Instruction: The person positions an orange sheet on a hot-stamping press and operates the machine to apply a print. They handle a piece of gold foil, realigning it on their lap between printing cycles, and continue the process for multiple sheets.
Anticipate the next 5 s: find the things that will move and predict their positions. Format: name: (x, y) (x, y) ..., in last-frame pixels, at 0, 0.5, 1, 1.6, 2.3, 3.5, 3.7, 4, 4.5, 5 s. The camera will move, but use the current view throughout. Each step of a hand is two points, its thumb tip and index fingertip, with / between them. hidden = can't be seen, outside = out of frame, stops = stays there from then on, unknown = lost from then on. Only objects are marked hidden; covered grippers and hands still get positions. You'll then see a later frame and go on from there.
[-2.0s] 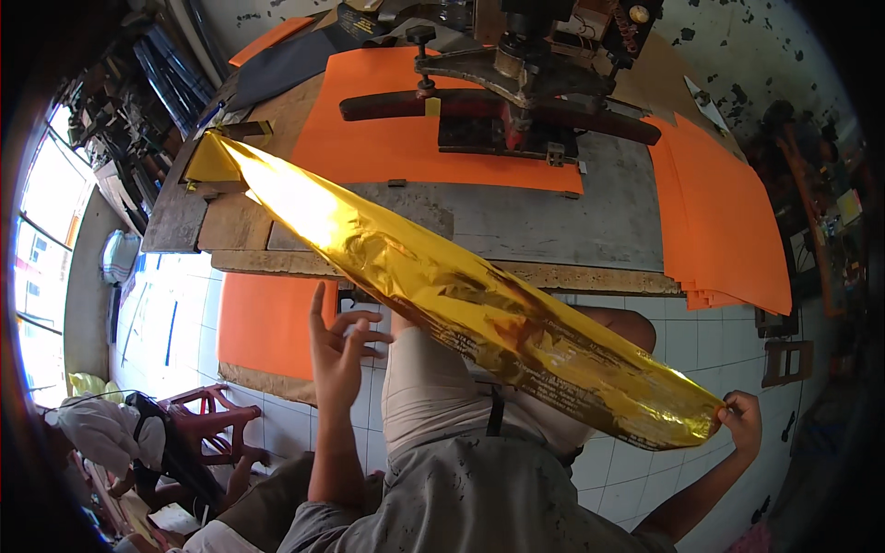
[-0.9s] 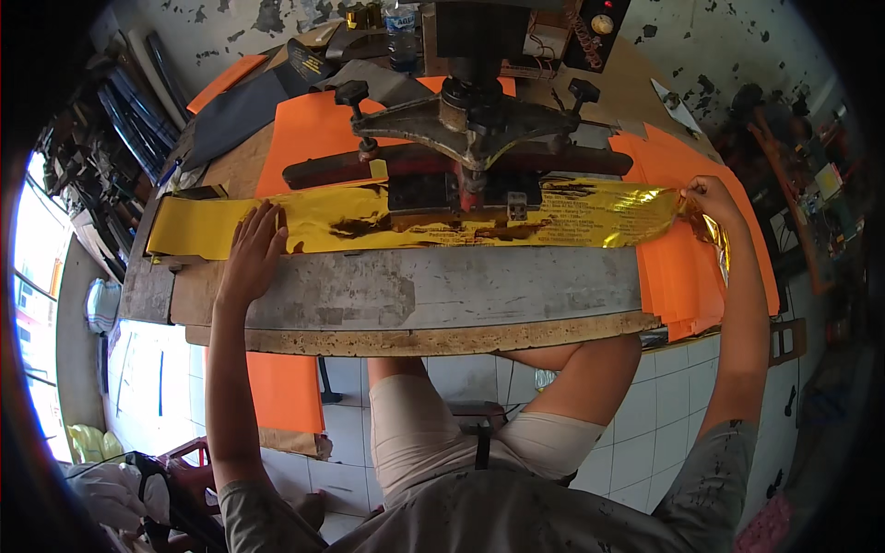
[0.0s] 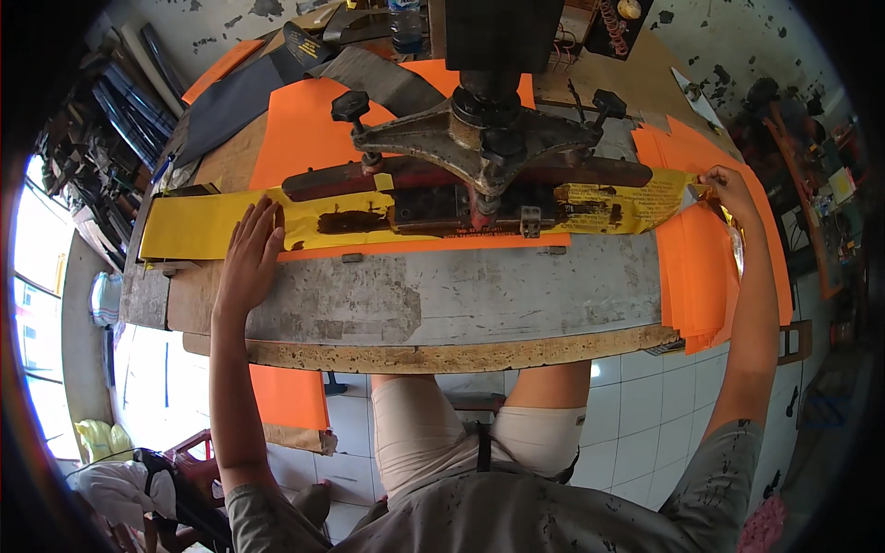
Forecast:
gold foil strip: (429, 235) (390, 216) (381, 219) (381, 219) (415, 232) (403, 333) (409, 357) (401, 354) (432, 372) (452, 328)
right hand: (703, 176)/(705, 182) (736, 169)/(737, 168) (586, 281)/(593, 252) (583, 266)/(582, 233) (590, 258)/(594, 219) (612, 408)/(603, 345) (604, 426)/(602, 401) (617, 424)/(624, 413) (637, 420)/(642, 408) (667, 273)/(671, 279)

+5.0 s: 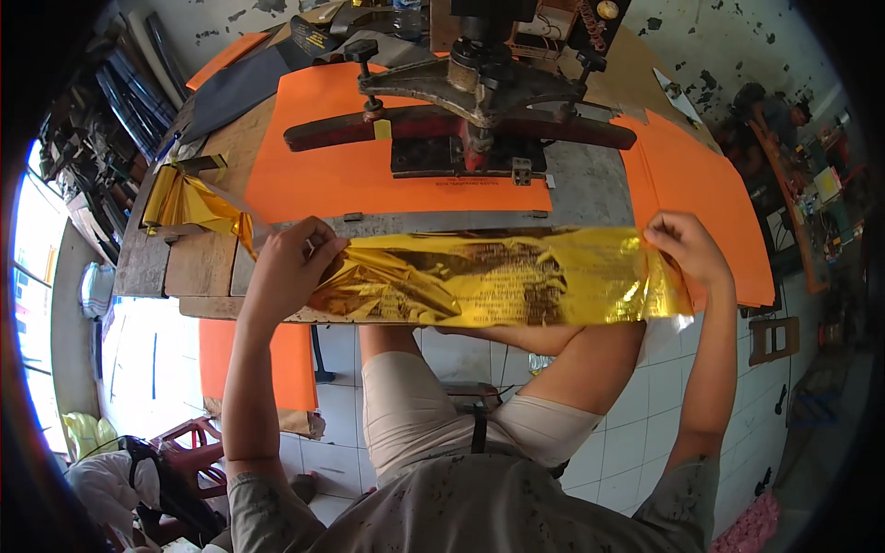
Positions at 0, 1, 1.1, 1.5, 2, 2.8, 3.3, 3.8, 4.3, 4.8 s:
gold foil strip: (442, 279) (435, 225) (437, 225) (440, 227) (427, 230) (427, 230) (415, 230) (415, 278) (404, 287) (390, 386)
left hand: (338, 245)/(325, 250) (340, 197)/(319, 200) (340, 196)/(319, 198) (342, 197)/(320, 200) (302, 224)/(285, 211) (403, 343)/(367, 305) (402, 344)/(369, 306) (488, 400)/(487, 357) (469, 434)/(490, 392) (417, 488)/(414, 414)
right hand: (643, 237)/(648, 244) (592, 184)/(602, 188) (592, 184)/(601, 188) (590, 184)/(599, 191) (632, 203)/(640, 188) (541, 276)/(559, 242) (536, 289)/(556, 248) (544, 419)/(554, 383) (545, 430)/(581, 369) (552, 448)/(557, 421)

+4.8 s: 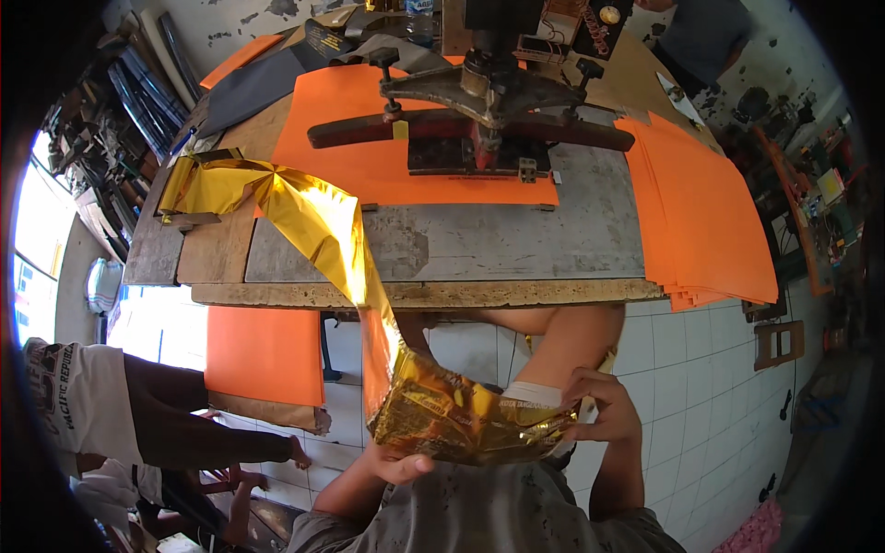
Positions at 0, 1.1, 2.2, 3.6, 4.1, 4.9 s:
gold foil strip: (401, 373) (346, 437) (348, 416) (405, 362) stops
orange sheet: (387, 155) (387, 155) (387, 155) (392, 143) (397, 193) (422, 280)
left hand: (425, 468)/(425, 394) (225, 480)/(238, 412) (205, 402)/(212, 382) (285, 191)/(268, 188) (247, 230)/(230, 212) (265, 369)/(248, 333)
right hand: (560, 434)/(565, 407) (578, 439)/(580, 434) (594, 347)/(594, 338) (542, 189)/(551, 190) (572, 251)/(576, 238) (575, 351)/(575, 321)

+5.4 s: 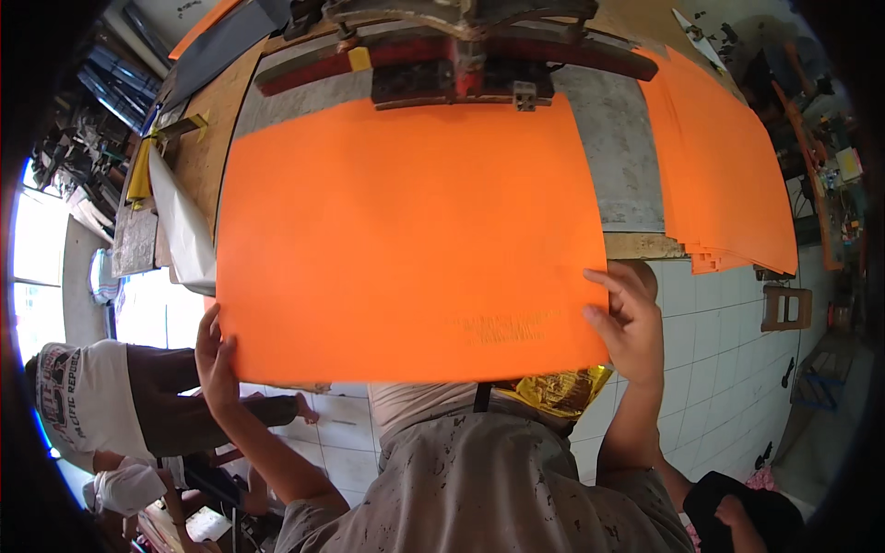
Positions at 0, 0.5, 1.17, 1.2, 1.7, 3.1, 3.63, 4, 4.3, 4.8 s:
orange sheet: (412, 242) (708, 233) (721, 170) (727, 172) (723, 162) stops
orange sheet: (254, 326) (254, 326) (254, 326) (254, 326) (253, 330) (262, 410) (382, 225) (420, 220) (388, 271) (397, 274)
left hand: (232, 346)/(218, 310) (631, 356)/(646, 286) (326, 342)/(320, 344) (321, 327)/(310, 324) (314, 311)/(302, 301) (388, 410)/(342, 396) (199, 293)/(200, 264) (217, 282)/(208, 255) (231, 315)/(223, 294) (229, 322)/(222, 303)
right hand: (592, 317)/(593, 280) (821, 281)/(825, 240) (764, 214)/(770, 203) (766, 217)/(773, 206) (613, 274)/(644, 235) (302, 434)/(276, 400) (664, 135)/(630, 117) (639, 164)/(620, 143) (516, 272)/(524, 223) (615, 278)/(630, 243)

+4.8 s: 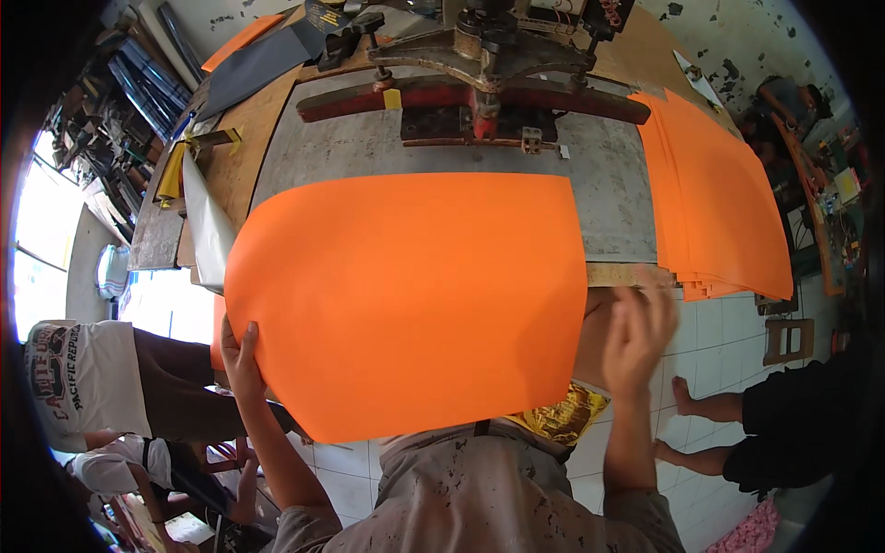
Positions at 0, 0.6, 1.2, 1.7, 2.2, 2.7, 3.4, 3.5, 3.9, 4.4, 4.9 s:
orange sheet: (412, 297) (412, 289) (413, 290) (403, 299) (407, 292) (433, 453) (440, 287) (438, 262) (430, 179) (368, 160) (370, 155)
left hand: (249, 323)/(244, 305) (246, 328)/(237, 307) (249, 328)/(240, 306) (247, 325)/(233, 302) (232, 336)/(226, 315) (232, 413)/(230, 407) (266, 277)/(264, 254) (272, 251)/(270, 229) (276, 130)/(277, 124) (275, 89)/(275, 88) (269, 84)/(271, 85)
right hand: (611, 305)/(624, 272) (541, 293)/(540, 276) (540, 297)/(544, 280) (590, 302)/(587, 284) (563, 286)/(576, 264) (626, 488)/(623, 483) (630, 214)/(643, 187) (605, 191)/(604, 173) (567, 112)/(560, 97) (532, 71)/(536, 38) (530, 78)/(535, 42)

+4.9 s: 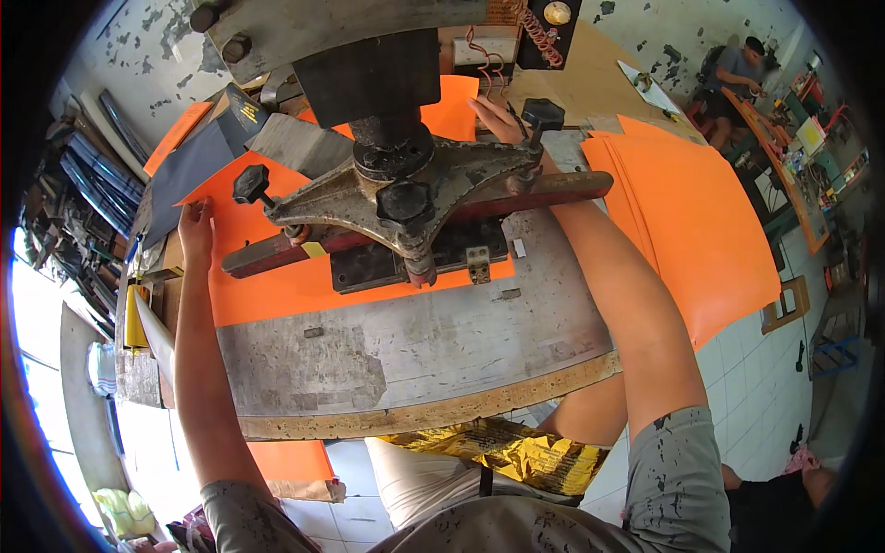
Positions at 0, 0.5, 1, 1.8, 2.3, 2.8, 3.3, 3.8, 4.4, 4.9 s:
left hand: (206, 196)/(208, 196) (208, 207)/(203, 198) (268, 344)/(254, 318) (279, 353)/(260, 319) (286, 350)/(263, 314) (302, 352)/(294, 323) (298, 355)/(288, 329) stops
right hand: (474, 145)/(474, 99) (495, 156)/(484, 119) (525, 321)/(523, 274) (521, 328)/(525, 281) (527, 326)/(527, 284) (530, 326)/(527, 285) (531, 327)/(532, 296) stops

